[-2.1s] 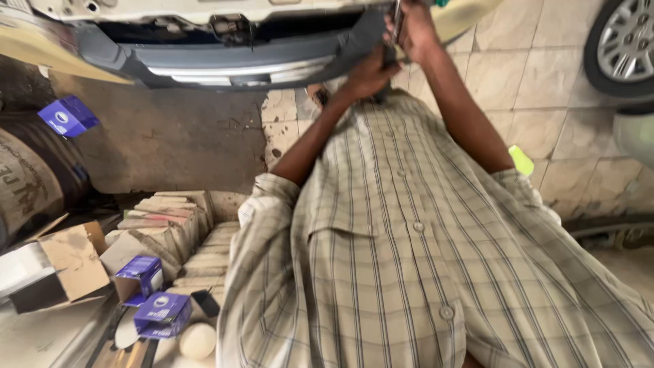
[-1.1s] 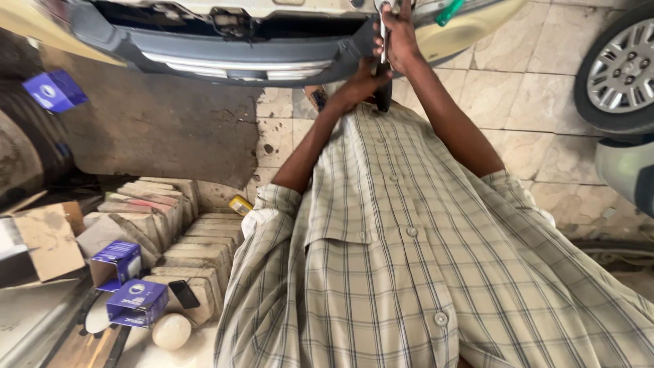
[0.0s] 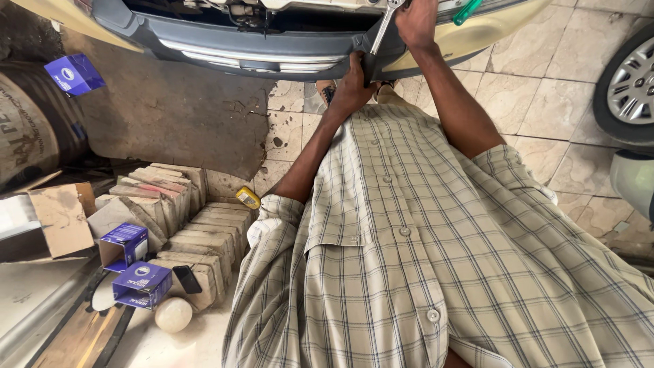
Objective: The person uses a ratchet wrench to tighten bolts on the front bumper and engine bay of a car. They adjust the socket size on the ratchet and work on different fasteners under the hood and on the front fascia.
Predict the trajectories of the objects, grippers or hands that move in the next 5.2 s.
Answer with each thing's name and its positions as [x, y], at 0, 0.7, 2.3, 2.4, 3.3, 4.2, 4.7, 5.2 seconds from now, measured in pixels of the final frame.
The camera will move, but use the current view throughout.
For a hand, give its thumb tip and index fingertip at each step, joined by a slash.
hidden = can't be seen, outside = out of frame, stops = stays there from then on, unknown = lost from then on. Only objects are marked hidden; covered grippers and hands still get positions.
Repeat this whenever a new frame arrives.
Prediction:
chrome ratchet wrench with black grip and socket: [377, 41] [348, 18] [381, 39] [379, 39] [362, 25] [350, 8] [377, 27] [348, 4]
left hand: [379, 83]/[362, 52] [330, 45]/[321, 26] [387, 70]/[367, 47] [387, 73]/[367, 51] [358, 64]/[347, 44] [327, 40]/[321, 17] [378, 74]/[362, 60] [319, 35]/[311, 21]

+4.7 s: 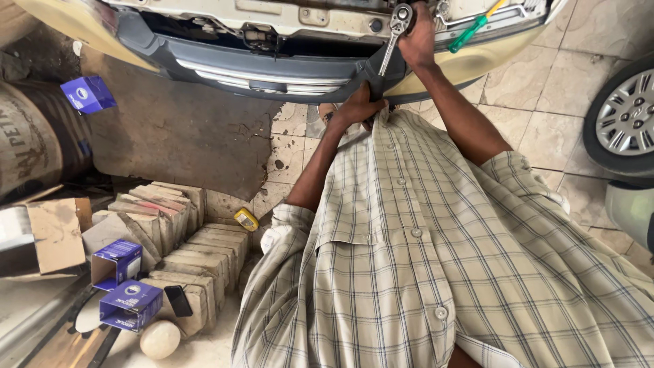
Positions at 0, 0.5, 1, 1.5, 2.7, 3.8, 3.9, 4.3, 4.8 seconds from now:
chrome ratchet wrench with black grip and socket: [386, 61] [360, 39] [384, 60] [377, 59] [375, 57] [374, 61] [372, 60] [348, 42] [370, 50]
left hand: [386, 103]/[370, 90] [331, 64]/[325, 51] [383, 100]/[361, 75] [366, 98]/[351, 80] [375, 96]/[353, 74] [374, 103]/[352, 84] [374, 103]/[351, 81] [326, 72]/[312, 50] [377, 102]/[360, 84]

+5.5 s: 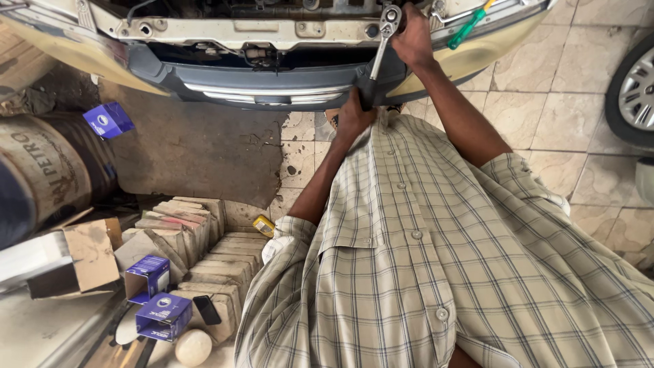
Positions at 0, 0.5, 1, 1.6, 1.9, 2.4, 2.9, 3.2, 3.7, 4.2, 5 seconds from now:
chrome ratchet wrench with black grip and socket: [377, 63] [372, 64] [370, 70] [344, 46] [345, 48] [357, 72] [373, 71] [372, 75] [350, 49] [372, 76] [343, 50]
left hand: [376, 108]/[356, 83] [372, 98]/[358, 79] [369, 105]/[353, 78] [314, 59]/[315, 43] [325, 68]/[318, 47] [352, 101]/[341, 87] [365, 105]/[350, 82] [369, 108]/[356, 82] [322, 64]/[333, 40] [367, 107]/[361, 86] [329, 64]/[332, 47]
right hand: [391, 27]/[397, 21] [388, 30]/[395, 15] [391, 35]/[397, 18] [394, 38]/[393, 23] [393, 38]/[394, 28] [391, 45]/[393, 32] [387, 38]/[398, 26] [389, 41]/[397, 31] [394, 42]/[397, 27] stops

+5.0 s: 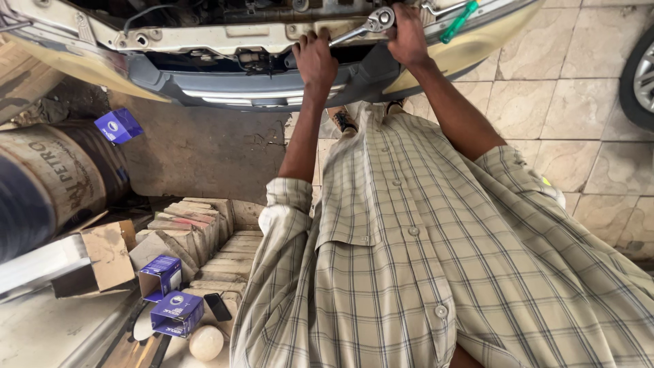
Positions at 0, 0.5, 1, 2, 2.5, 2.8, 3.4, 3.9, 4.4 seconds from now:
chrome ratchet wrench with black grip and socket: [336, 41] [370, 71] [367, 68] [364, 70] [357, 62] [349, 66] [331, 73] [339, 85] [342, 95]
left hand: [323, 57]/[325, 39] [375, 80]/[365, 69] [369, 72]/[360, 54] [370, 68]/[362, 63] [364, 53]/[357, 35] unknown

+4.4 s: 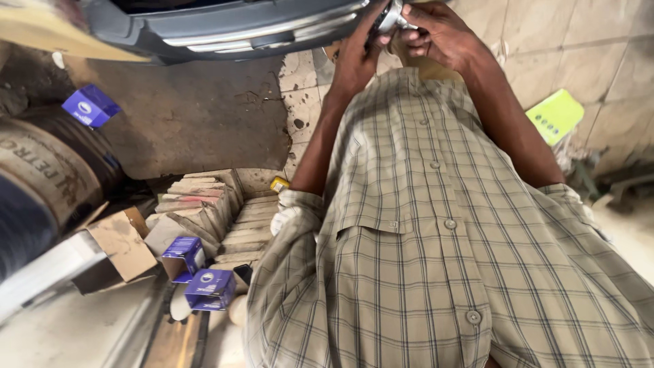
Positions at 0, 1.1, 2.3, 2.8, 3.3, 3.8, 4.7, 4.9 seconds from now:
chrome ratchet wrench with black grip and socket: [372, 37] [376, 114] [220, 28] outside outside outside outside outside
left hand: [390, 36]/outside [393, 115]/[376, 90] [228, 31]/outside outside outside outside outside outside
right hand: [408, 11]/[406, 20] [410, 95]/[400, 94] [246, 5]/[253, 16] outside outside outside outside outside

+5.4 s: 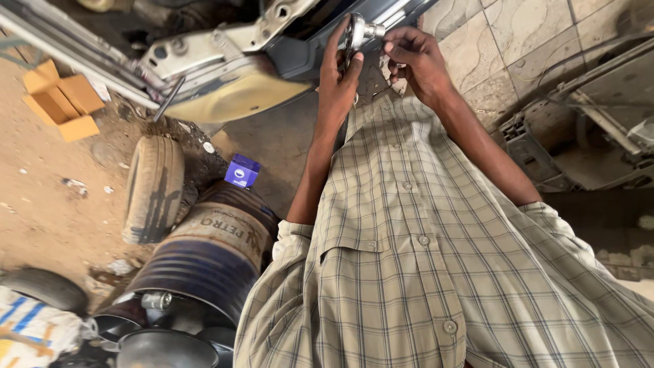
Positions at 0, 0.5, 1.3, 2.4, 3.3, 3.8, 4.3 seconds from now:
chrome ratchet wrench with black grip and socket: [347, 57] [462, 87] [559, 92] outside outside outside outside
left hand: [360, 54]/[344, 20] [495, 46]/[466, 10] [604, 63]/[597, 39] outside outside outside outside
right hand: [385, 47]/[385, 42] [497, 42]/[483, 25] [557, 39]/[566, 36] outside outside outside outside

